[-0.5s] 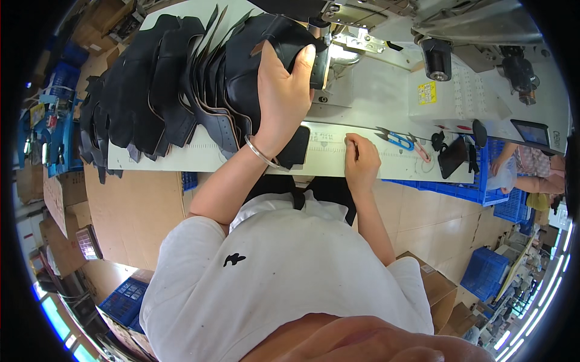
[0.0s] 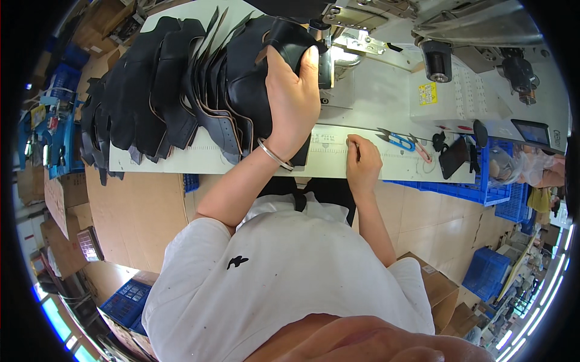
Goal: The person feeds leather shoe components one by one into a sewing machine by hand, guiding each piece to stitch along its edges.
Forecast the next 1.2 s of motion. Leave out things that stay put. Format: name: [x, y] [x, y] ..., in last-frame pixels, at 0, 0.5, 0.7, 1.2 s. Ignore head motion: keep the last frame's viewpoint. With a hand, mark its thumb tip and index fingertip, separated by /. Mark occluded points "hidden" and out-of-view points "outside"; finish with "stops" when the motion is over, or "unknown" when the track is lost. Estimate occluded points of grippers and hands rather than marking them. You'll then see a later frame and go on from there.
left hand: [315, 50]/[296, 53] [312, 45]/[296, 50] [312, 40]/[295, 47] [312, 29]/[296, 27]

